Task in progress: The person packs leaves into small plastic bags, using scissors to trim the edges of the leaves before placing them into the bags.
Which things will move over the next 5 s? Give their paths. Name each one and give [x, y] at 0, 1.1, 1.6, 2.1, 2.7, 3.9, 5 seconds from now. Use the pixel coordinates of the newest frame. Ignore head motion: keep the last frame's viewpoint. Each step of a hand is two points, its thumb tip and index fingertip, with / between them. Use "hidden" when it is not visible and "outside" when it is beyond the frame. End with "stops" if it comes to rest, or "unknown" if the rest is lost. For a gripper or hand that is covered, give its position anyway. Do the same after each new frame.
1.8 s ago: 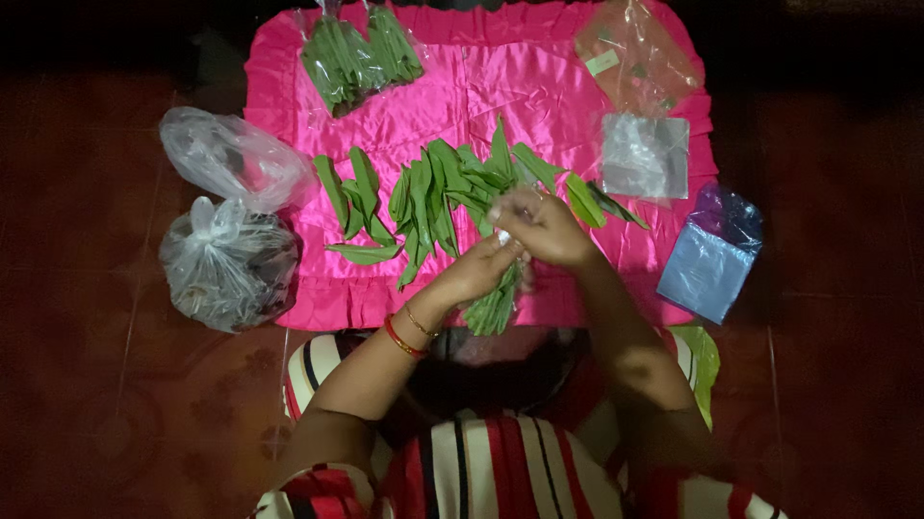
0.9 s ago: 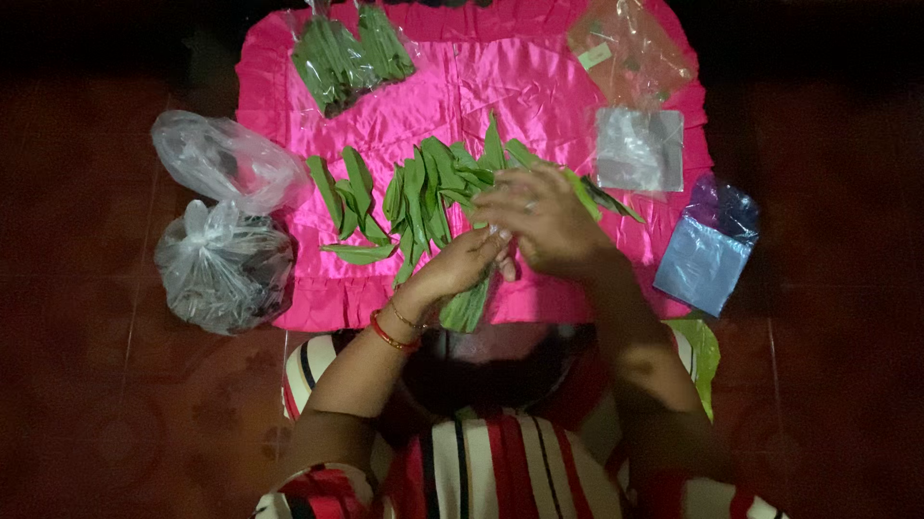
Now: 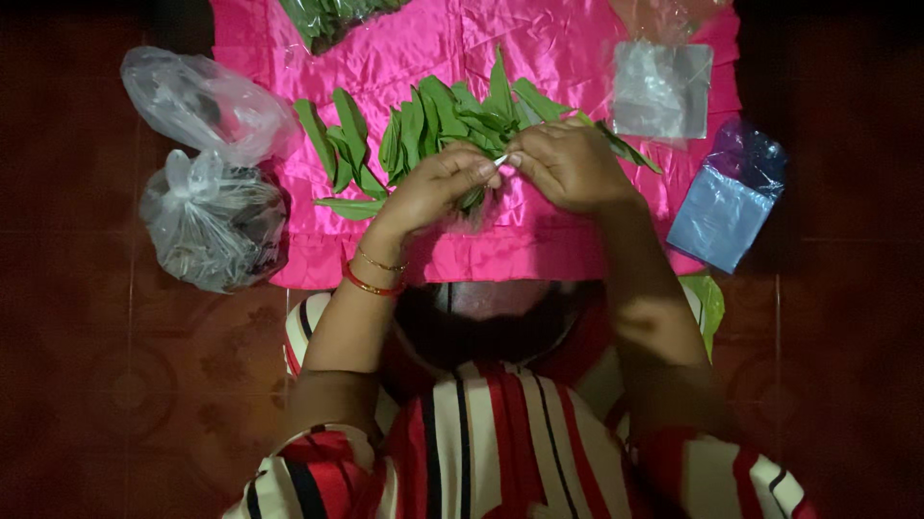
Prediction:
small clear bag of leaves: [469, 205] [544, 135] [534, 148] [516, 211] [499, 230] [506, 220] [480, 223]
left hand: [487, 172]/[495, 185] [466, 138]/[480, 133] [476, 141]/[479, 138] [498, 170]/[497, 161] [488, 165]/[492, 164] [497, 172]/[498, 161] [488, 160]/[485, 146]
right hand: [513, 161]/[521, 154] [498, 165]/[495, 149] [499, 165]/[506, 162] [514, 152]/[513, 172] [506, 170]/[500, 157] [507, 173]/[512, 167] [506, 173]/[511, 163]

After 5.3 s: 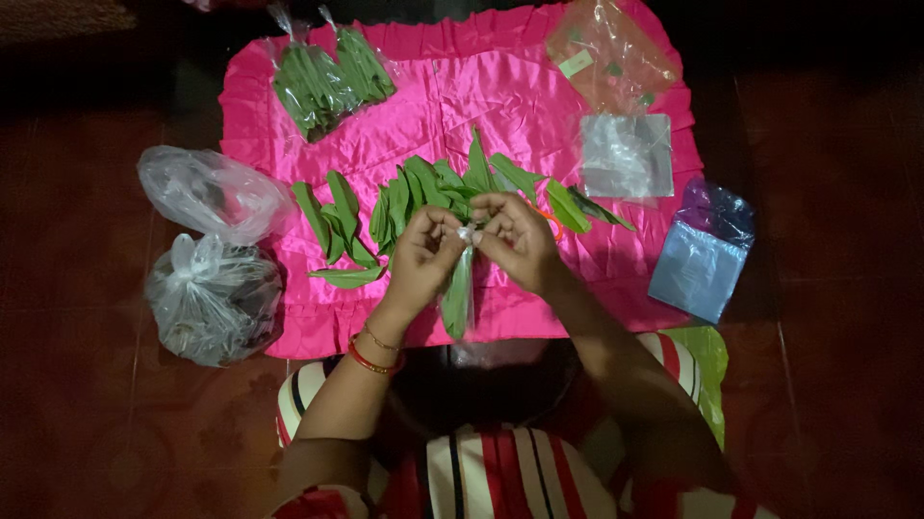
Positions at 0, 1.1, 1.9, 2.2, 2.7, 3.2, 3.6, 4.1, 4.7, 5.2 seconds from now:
small clear bag of leaves: [458, 300] [500, 309] [426, 249] [407, 230] [337, 93] [347, 102] stops
orange-handled scissors: [546, 216] [546, 216] [546, 216] [546, 216] [546, 216] [546, 216] [546, 216] [546, 216] [535, 218] [535, 236]
long green leaf: hidden hidden hidden hidden hidden hidden [438, 190] [462, 203] [448, 208] [450, 233]
left hand: [463, 236]/[458, 224] [506, 260]/[502, 247] [400, 202]/[395, 193] [375, 185]/[370, 165] [337, 158]/[323, 136] [342, 158]/[339, 141] [431, 203]/[424, 182] [446, 218]/[438, 205] [450, 218]/[445, 202] [447, 223]/[448, 210]
right hand: [482, 239]/[481, 211] [505, 196]/[502, 195] [457, 252]/[455, 209] [427, 238]/[423, 203] [367, 82]/[350, 70] [401, 97]/[393, 79] [544, 198]/[554, 199] [545, 229]/[557, 227] [546, 236]/[558, 237] [535, 259]/[534, 266]

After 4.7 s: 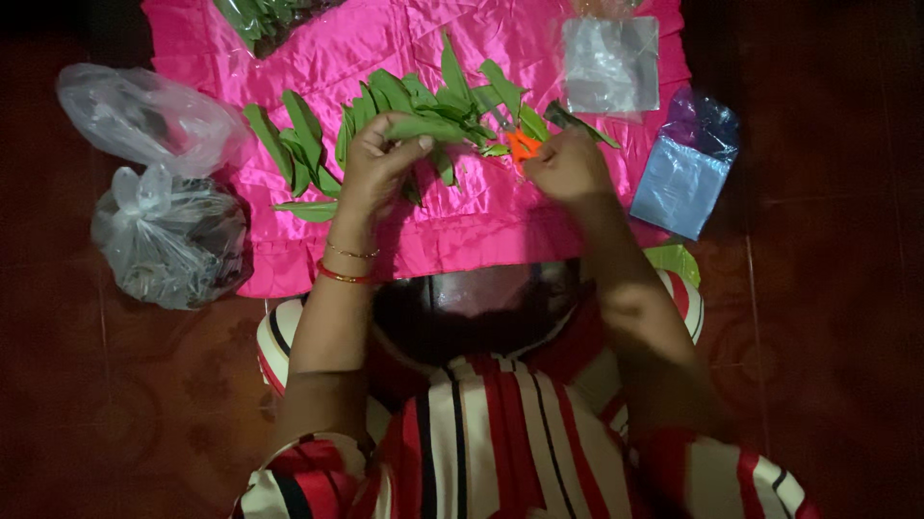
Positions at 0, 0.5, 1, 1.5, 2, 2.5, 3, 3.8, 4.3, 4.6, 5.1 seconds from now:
orange-handled scissors: [520, 141] [520, 161] [495, 175] [495, 177] [491, 178] [502, 168] [523, 143] [537, 120] [524, 118] [518, 115] [516, 108]
long green leaf: [426, 128] [429, 158] [455, 131] [470, 139] [467, 140] [447, 158] [456, 158] [420, 117] [384, 122] [415, 149] [377, 137]
green leafy sprig: hidden hidden hidden hidden hidden hidden [447, 109] [452, 116] [448, 112] [479, 126] [466, 129]
left hand: [428, 139]/[422, 121] [425, 146]/[425, 131] [457, 137]/[461, 128] [471, 149]/[475, 139] [469, 149]/[472, 139] [441, 139]/[438, 139] [444, 132]/[439, 136] [433, 116]/[422, 89] [414, 120]/[401, 117] [453, 163]/[443, 156] [407, 132]/[399, 132]
right hand: [532, 160]/[545, 162] [521, 186]/[519, 194] [498, 210]/[494, 214] [493, 209]/[496, 219] [491, 215]/[491, 221] [495, 207]/[499, 213] [504, 179]/[503, 184] [528, 148]/[519, 156] [512, 149]/[505, 157] [496, 143]/[485, 147] [491, 138]/[487, 145]

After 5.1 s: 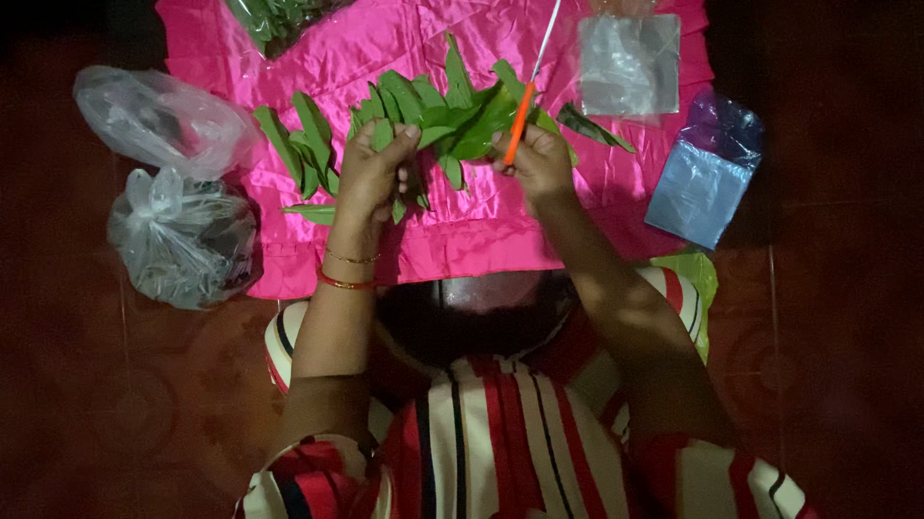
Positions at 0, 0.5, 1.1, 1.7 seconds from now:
orange-handled scissors: [524, 107] [513, 111] [525, 113] [495, 141]
long green leaf: [383, 136] [367, 134] [438, 178] [464, 197]
green leafy sprig: [474, 127] [478, 148] [500, 154] [492, 210]
left hand: [413, 130]/[406, 130] [403, 132]/[386, 129] [466, 200]/[484, 146] [469, 213]/[502, 196]
right hand: [499, 136]/[496, 143] [495, 145]/[489, 145] [517, 141]/[505, 122] [501, 164]/[487, 174]

